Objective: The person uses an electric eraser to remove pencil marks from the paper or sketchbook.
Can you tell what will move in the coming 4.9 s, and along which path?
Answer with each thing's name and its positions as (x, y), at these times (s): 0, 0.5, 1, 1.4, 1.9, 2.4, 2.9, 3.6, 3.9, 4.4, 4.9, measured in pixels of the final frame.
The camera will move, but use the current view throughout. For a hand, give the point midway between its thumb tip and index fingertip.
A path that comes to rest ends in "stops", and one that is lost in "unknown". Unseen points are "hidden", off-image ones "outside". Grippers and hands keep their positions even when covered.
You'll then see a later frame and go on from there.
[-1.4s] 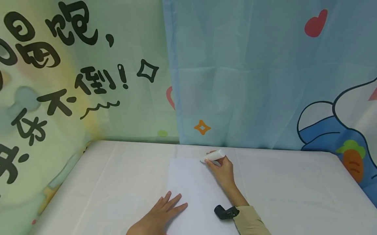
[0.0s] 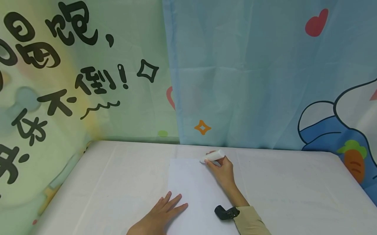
white electric eraser: (213, 156) (213, 156) (215, 155) (214, 156) (222, 153) (217, 149) (209, 149) stops
right hand: (218, 154) (218, 154) (219, 154) (218, 155) (228, 149) (224, 147) (218, 149) stops

